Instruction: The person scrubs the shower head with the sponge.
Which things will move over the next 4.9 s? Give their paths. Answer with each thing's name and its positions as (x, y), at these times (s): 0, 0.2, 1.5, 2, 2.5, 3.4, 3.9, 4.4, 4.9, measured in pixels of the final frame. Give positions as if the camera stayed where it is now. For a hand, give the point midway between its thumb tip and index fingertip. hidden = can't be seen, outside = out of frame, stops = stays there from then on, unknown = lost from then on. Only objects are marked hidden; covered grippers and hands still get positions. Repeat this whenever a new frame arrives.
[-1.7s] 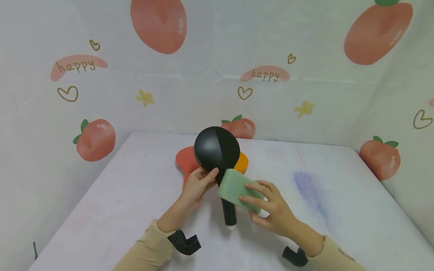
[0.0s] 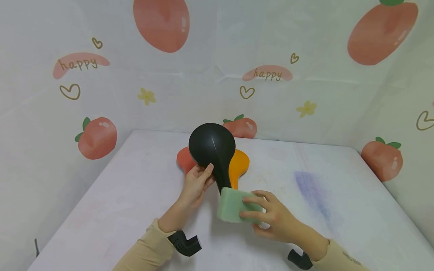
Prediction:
black shower head: (218, 162) (218, 162) (220, 160) (214, 155) (217, 155) (203, 148) (199, 151) (196, 154) (198, 155)
green sponge: (241, 205) (242, 205) (242, 183) (240, 188) (241, 186) (246, 188) (243, 188) (244, 187) (259, 173)
left hand: (211, 164) (211, 163) (213, 163) (207, 157) (208, 158) (195, 153) (191, 153) (192, 154) (196, 157)
right hand: (245, 220) (246, 219) (244, 195) (243, 198) (245, 193) (251, 195) (244, 206) (245, 203) (259, 182)

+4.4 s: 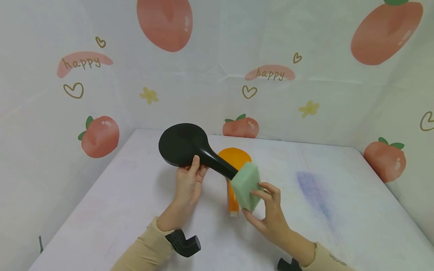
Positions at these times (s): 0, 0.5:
green sponge: (246, 186) (261, 173)
right hand: (247, 203) (261, 181)

